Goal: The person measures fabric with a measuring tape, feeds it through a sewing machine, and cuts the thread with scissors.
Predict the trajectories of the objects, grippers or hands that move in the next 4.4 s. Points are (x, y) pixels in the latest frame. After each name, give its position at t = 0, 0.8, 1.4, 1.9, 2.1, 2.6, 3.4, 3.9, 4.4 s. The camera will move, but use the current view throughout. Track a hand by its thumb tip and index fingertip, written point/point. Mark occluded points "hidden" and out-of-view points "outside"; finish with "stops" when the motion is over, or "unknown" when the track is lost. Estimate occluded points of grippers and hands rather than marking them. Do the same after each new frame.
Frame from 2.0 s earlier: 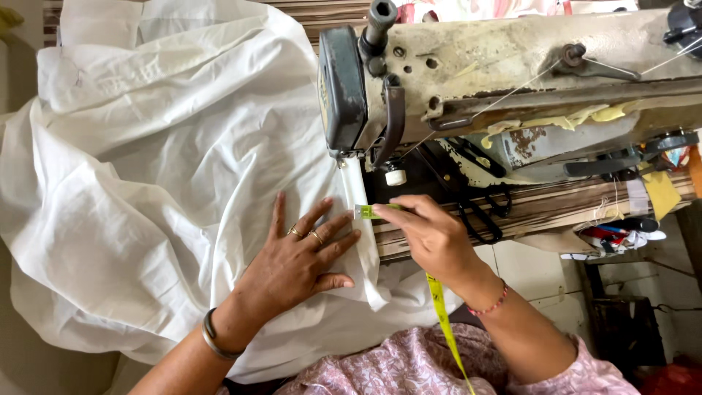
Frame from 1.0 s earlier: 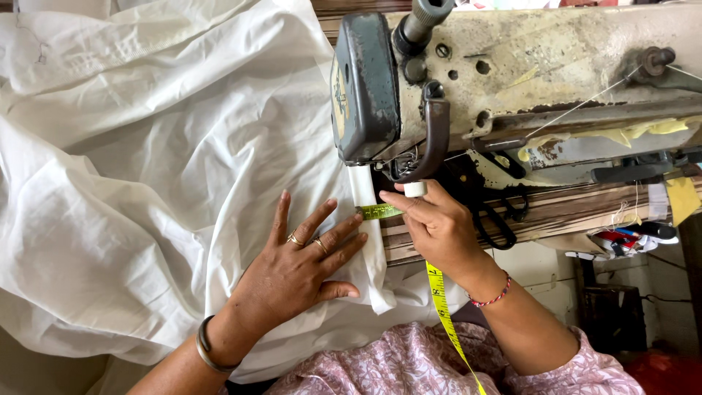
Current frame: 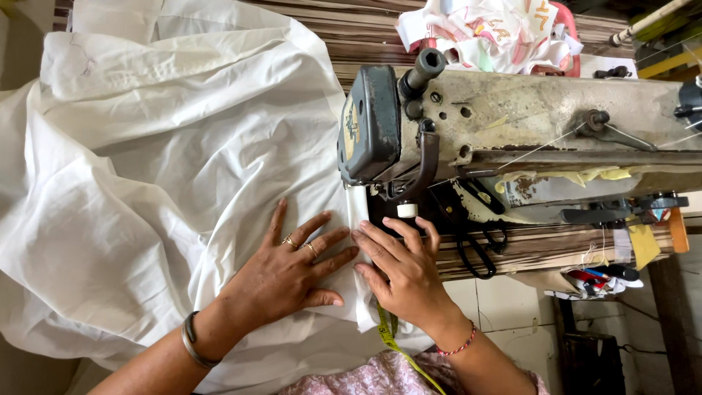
white fabric garment: (197, 197) (202, 200) (192, 198) (200, 214) (200, 223) (223, 215) (213, 205) (215, 182) (200, 187)
black tailor's scissors: (468, 236) (468, 236) (468, 236) (468, 236) (468, 236) (468, 236) (468, 236) (468, 236) (445, 236)
left hand: (342, 303)/(358, 249) (341, 255)/(357, 207) (334, 231)/(351, 191) (263, 333)/(268, 321) (178, 332)/(193, 334) (172, 223)/(139, 154) (310, 306)/(310, 241) (390, 279)/(386, 263) (364, 247)/(361, 252)
right hand: (355, 262)/(355, 238) (357, 225)/(355, 199) (359, 208)/(354, 191) (368, 307)/(387, 287) (392, 320)/(404, 327) (396, 316)/(406, 301) (427, 267)/(423, 269) (481, 257)/(492, 227) (457, 274)/(474, 245)

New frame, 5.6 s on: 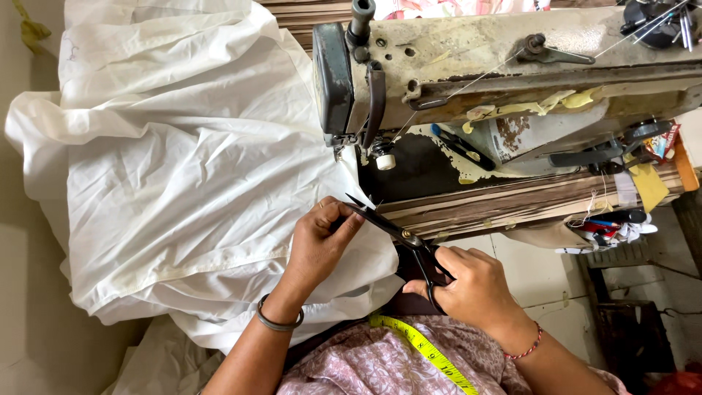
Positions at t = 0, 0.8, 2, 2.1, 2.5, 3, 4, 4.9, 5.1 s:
black tailor's scissors: (411, 241) (451, 172) (462, 187) stops
left hand: (361, 217)/(351, 232) (331, 262)/(321, 230) (316, 252)/(286, 205) (310, 245)/(284, 204) (319, 259)/(301, 235) (306, 266)/(313, 263) (361, 274)/(336, 239) (308, 258)/(308, 251) (306, 267)/(308, 261)
right hand: (405, 290)/(449, 276) (430, 198)/(439, 186) (370, 229)/(374, 180) (377, 230)/(384, 189) (370, 234)/(378, 223) (369, 222)/(384, 223) (364, 235)/(384, 202) (375, 232)/(408, 238) (381, 235)/(398, 231)

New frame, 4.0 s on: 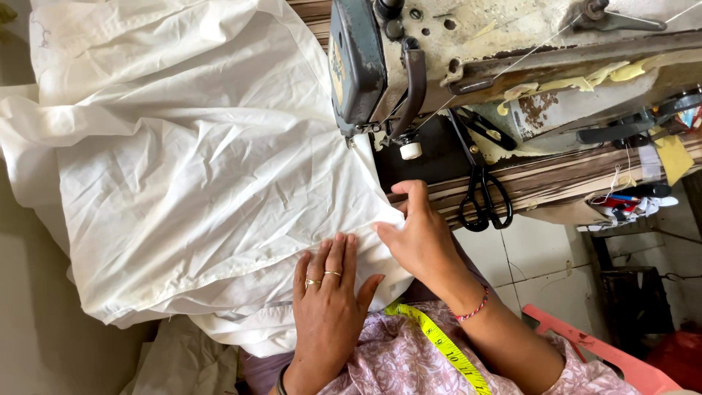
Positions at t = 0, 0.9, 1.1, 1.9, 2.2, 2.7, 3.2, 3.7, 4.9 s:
left hand: (378, 272)/(351, 238) (323, 260)/(323, 254) (322, 270)/(324, 264) (237, 256)/(194, 243) (235, 258)/(186, 247) (376, 264)/(370, 236) (410, 281)/(386, 232) (419, 280)/(397, 226) (377, 272)/(374, 242)
right hand: (378, 230)/(398, 194) (389, 226)/(426, 231) (396, 228)/(414, 224) (320, 246)/(334, 238) (380, 234)/(379, 230) (392, 231)/(404, 236) (398, 239)/(408, 237) (403, 216)/(408, 212) (386, 249)/(379, 236)

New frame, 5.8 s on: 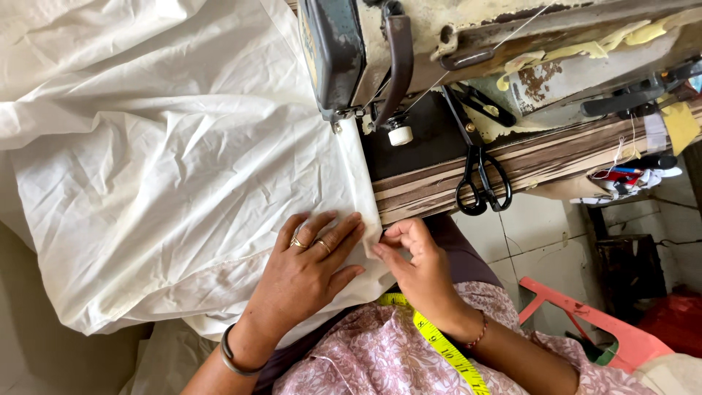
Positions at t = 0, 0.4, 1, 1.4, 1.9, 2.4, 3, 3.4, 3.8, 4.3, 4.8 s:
white fabric garment: (181, 165) (179, 164) (172, 171) (170, 174) (167, 180) (167, 190) (171, 186) (167, 184) (168, 180) (166, 181) (172, 186)
left hand: (364, 265)/(361, 226) (372, 271)/(366, 229) (375, 272)/(368, 229) (372, 271)/(368, 229) (365, 272)/(367, 230) (360, 262)/(360, 215) (346, 223)/(347, 175) (342, 212)/(344, 164) (334, 189)/(337, 139) (329, 179)/(331, 136) (319, 223)/(287, 162)
right hand: (377, 251)/(385, 241) (385, 255)/(378, 217) (387, 243)/(378, 225) (351, 174)/(336, 133) (375, 236)/(359, 210) (367, 224)/(350, 196) (357, 182)/(337, 154) (357, 172)/(345, 161) (356, 148)/(338, 136) (357, 143)/(334, 129) (360, 224)/(371, 173)

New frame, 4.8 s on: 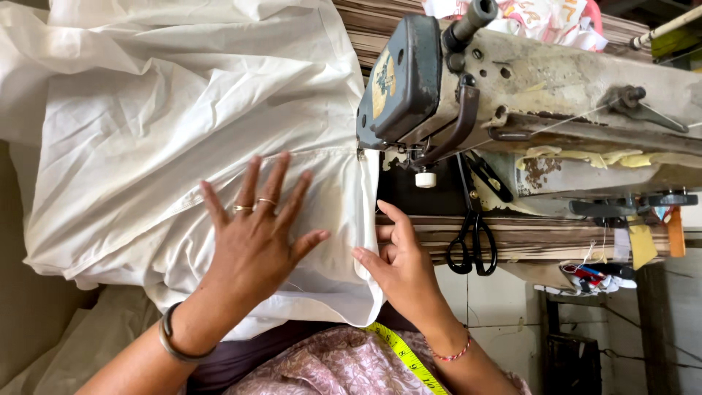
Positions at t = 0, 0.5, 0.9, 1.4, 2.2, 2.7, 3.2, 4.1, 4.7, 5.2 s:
white fabric garment: (203, 159) (214, 150) (220, 170) (226, 173) (224, 139) (209, 141) (205, 142) (212, 141) stops
left hand: (325, 235)/(315, 171) (314, 240)/(309, 191) (317, 328)/(288, 334) (321, 316)/(302, 328) (312, 221)/(320, 183) (352, 209)/(352, 180) (360, 226)/(361, 185) (354, 231)/(359, 195) (354, 245)/(368, 199) (353, 245)/(368, 200)
right hand: (360, 247)/(381, 204) (367, 301)/(374, 289) (385, 315)/(381, 292) (382, 298)/(388, 280) (390, 275)/(395, 269) (358, 238)/(376, 224) (367, 238)/(372, 213) (363, 242)/(368, 221) (366, 248)/(367, 234) (370, 245)/(370, 228)

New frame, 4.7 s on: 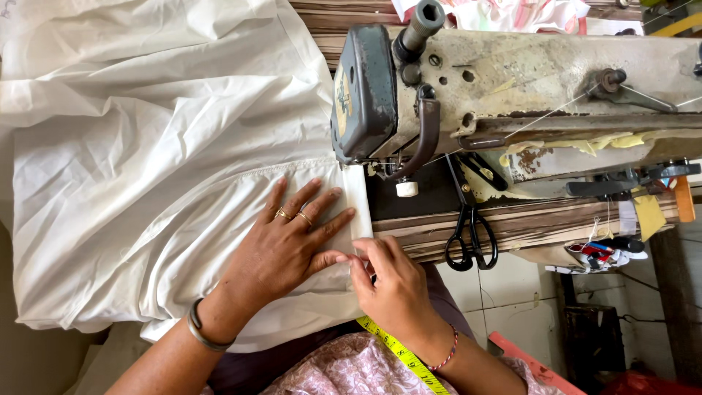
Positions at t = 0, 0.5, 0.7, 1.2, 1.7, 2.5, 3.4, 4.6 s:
white fabric garment: (186, 170) (182, 170) (179, 168) (177, 171) (173, 168) (182, 176) (184, 169) (171, 163)
left hand: (345, 259)/(353, 210) (343, 259)/(353, 211) (342, 259)/(353, 212) (342, 254)/(352, 205) (340, 246)/(350, 199) (340, 251)/(343, 211) (346, 269)/(352, 223) (344, 242)/(351, 192)
right hand: (358, 259)/(357, 246) (361, 257)/(359, 239) (363, 214)/(359, 184) (357, 201)/(349, 165) (356, 219)/(348, 180) (346, 257)/(361, 240) (364, 256)/(358, 240) (351, 227)/(350, 184)

